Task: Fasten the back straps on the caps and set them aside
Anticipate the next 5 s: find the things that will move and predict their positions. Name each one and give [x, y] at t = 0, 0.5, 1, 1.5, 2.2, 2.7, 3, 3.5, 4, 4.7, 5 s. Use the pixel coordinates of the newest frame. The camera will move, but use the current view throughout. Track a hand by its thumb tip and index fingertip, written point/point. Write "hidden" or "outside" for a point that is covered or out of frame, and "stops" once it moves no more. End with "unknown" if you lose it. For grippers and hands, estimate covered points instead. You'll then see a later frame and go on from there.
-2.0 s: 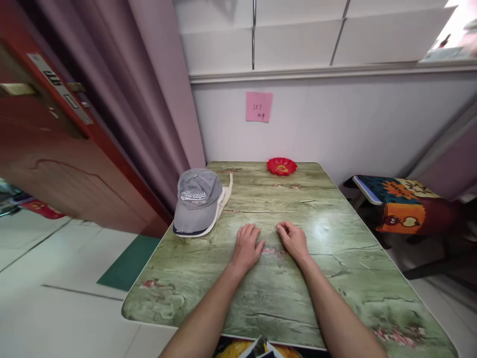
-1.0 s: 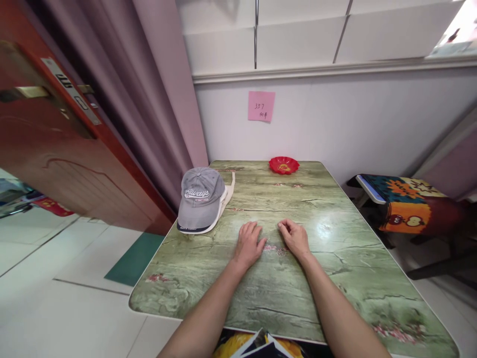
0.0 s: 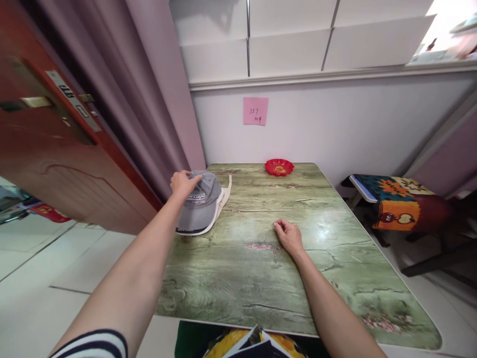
gray baseball cap: [200, 199] [199, 199] [204, 186] [230, 198] [262, 211] [260, 212] [260, 216] [258, 223] [260, 217] [263, 206] [263, 202]
left hand: [201, 176]/[191, 178] [198, 180]/[192, 179] [198, 164]/[194, 167] unknown
right hand: [276, 223]/[275, 228] [277, 223]/[275, 226] [277, 222]/[275, 225] [278, 221]/[276, 225] [278, 218]/[282, 205] [267, 224]/[270, 227] [271, 221]/[272, 218] [259, 203]/[255, 200] [264, 203]/[262, 201] [270, 180]/[270, 185] [265, 178]/[266, 185]

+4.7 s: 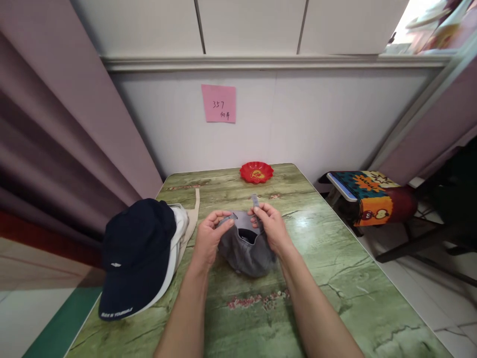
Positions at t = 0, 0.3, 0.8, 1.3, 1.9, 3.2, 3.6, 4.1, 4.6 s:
left hand: [234, 222]/[230, 216] [239, 223]/[235, 216] [244, 222]/[239, 211] [240, 220]/[237, 212] [238, 220]/[235, 211] [240, 221]/[237, 211] [240, 221]/[239, 212] [243, 222]/[239, 213] [238, 218]/[236, 225]
right hand: [252, 208]/[252, 213] [246, 212]/[248, 220] [246, 212]/[251, 220] [243, 211]/[244, 219] [246, 212]/[245, 216] [241, 214]/[246, 226] [242, 214]/[247, 226] [242, 214]/[246, 225] [240, 219]/[243, 228]

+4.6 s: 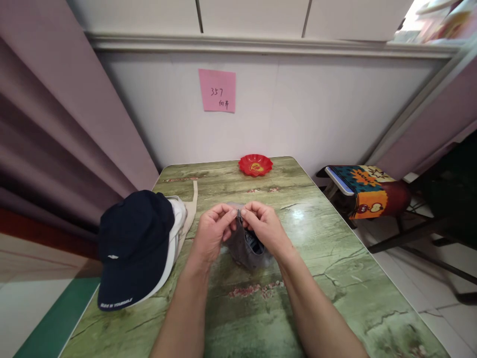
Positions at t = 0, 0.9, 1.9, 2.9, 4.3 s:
gray baseball cap: [247, 240] [245, 239] [243, 238] [244, 228] [249, 231]
left hand: [240, 211]/[237, 217] [230, 208]/[230, 213] [225, 205]/[226, 207] [229, 208]/[229, 214] [247, 221]/[242, 213]
right hand: [241, 211]/[244, 220] [236, 219]/[233, 210] [238, 218]/[234, 210] [252, 212]/[245, 206] [244, 210]/[242, 211]

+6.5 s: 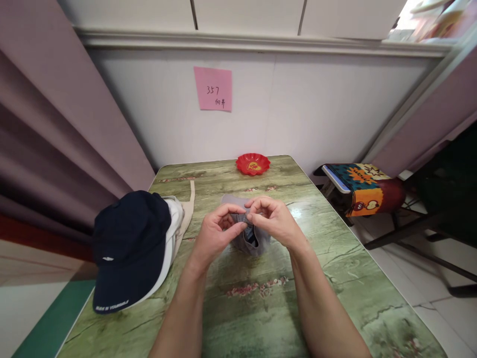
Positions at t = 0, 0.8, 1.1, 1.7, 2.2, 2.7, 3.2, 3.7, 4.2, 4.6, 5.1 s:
left hand: [248, 225]/[245, 215] [239, 216]/[234, 208] [238, 214]/[233, 207] [236, 211]/[232, 210] [232, 210]/[227, 211] [229, 211]/[223, 209] [236, 213]/[231, 217] [235, 213]/[229, 220] [236, 213]/[230, 218] [233, 213]/[228, 219] [231, 213]/[225, 220]
right hand: [248, 217]/[252, 220] [236, 223]/[236, 209] [236, 218]/[235, 205] [238, 216]/[233, 206] [237, 216]/[233, 208] [238, 215]/[233, 206] [239, 218]/[233, 205] [246, 212]/[244, 216] [236, 221]/[234, 210] stops

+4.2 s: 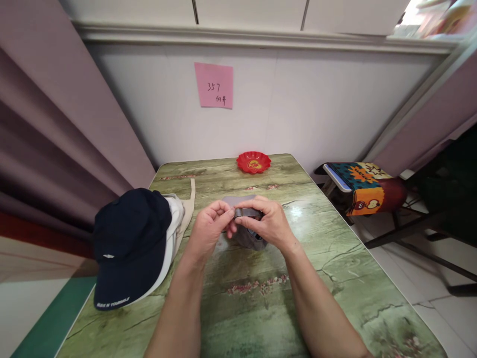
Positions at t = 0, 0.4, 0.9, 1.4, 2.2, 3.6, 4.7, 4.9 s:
right hand: [237, 220]/[235, 209] [236, 218]/[235, 208] [237, 217]/[234, 208] [235, 217]/[233, 207] [251, 207]/[250, 213] [239, 221]/[235, 211] [246, 220]/[243, 220] [244, 227]/[244, 228]

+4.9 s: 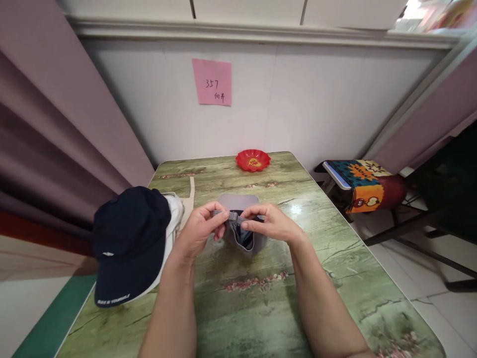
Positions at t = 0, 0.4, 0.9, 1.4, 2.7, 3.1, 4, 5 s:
gray baseball cap: [243, 226] [241, 228] [249, 253] [252, 289] [257, 356] [257, 352] [254, 343] [251, 340]
left hand: [230, 213]/[226, 217] [229, 230]/[219, 234] [232, 261]/[219, 256] [241, 297]/[234, 290] [253, 319]/[235, 325] [251, 316]/[241, 317] [235, 316]/[228, 314] [231, 311]/[230, 314]
right hand: [242, 225]/[242, 226] [243, 221]/[246, 229] [245, 254]/[247, 259] [247, 274]/[249, 283] [246, 309]/[253, 313] [252, 304]/[260, 307] [259, 301]/[261, 305] [261, 287]/[265, 295]

